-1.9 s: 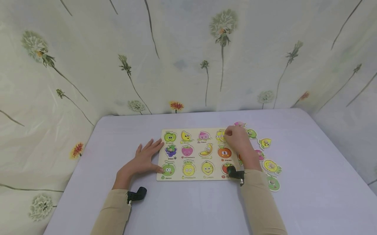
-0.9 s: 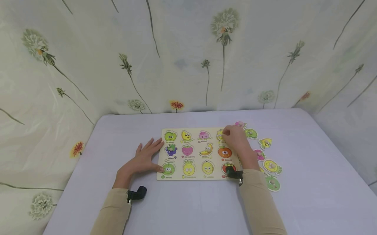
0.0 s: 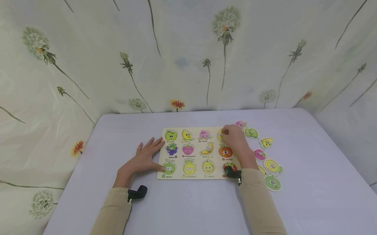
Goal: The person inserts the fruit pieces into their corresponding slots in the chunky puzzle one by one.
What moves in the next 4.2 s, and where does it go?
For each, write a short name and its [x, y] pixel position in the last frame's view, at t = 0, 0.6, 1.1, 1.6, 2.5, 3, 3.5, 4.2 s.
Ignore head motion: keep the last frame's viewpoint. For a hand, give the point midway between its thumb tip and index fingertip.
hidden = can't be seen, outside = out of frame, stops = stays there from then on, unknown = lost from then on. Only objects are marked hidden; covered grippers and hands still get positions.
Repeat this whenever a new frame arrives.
right hand: [228, 133] [228, 133] [228, 132] [232, 131] [248, 130] [256, 131] stops

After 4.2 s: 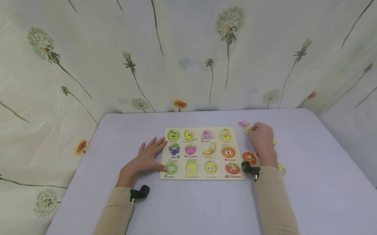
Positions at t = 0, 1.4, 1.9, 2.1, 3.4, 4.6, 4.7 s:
green apple puzzle piece: [250, 131] [233, 130] [229, 130] [225, 130] [208, 137] [196, 139] [194, 139]
right hand: [257, 131] [239, 129] [235, 129] [231, 129] [214, 137] [202, 138] [201, 138]

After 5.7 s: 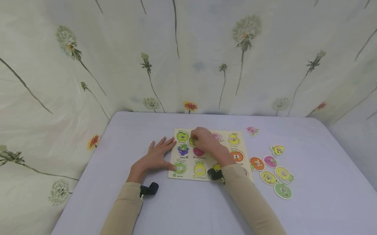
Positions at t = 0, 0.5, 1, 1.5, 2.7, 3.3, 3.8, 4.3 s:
green apple puzzle piece: [193, 140] [190, 139] [187, 137] [185, 136] stops
right hand: [200, 140] [197, 138] [194, 136] [192, 136] [189, 133] [189, 134] [189, 134] [193, 132]

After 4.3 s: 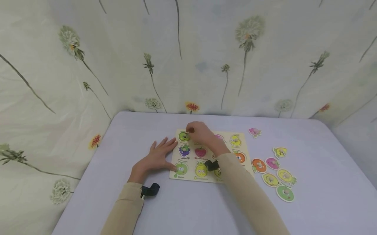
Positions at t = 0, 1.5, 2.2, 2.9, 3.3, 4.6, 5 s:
right hand: [194, 133] [220, 130] [226, 130] [235, 130] [245, 127] [258, 131] [257, 132]

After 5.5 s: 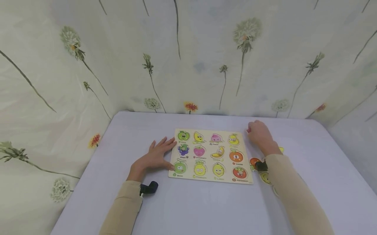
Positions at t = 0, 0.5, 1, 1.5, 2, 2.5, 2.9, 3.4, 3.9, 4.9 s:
pink peach puzzle piece: [250, 131] [251, 130] [249, 129] [243, 129] [238, 130] [234, 132] [231, 133] [227, 133] [222, 135] [217, 136]
right hand: [254, 132] [256, 130] [253, 129] [248, 129] [243, 131] [239, 132] [236, 132] [232, 132] [227, 133] [223, 137]

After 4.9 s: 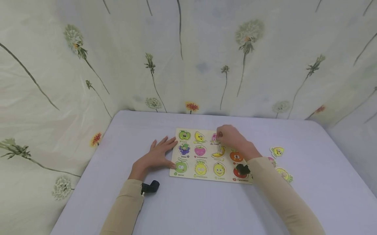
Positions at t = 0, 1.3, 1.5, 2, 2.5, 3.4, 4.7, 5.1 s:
right hand: [223, 137] [220, 138] [220, 138] [221, 138] [221, 138] [233, 134] [249, 139] [255, 142]

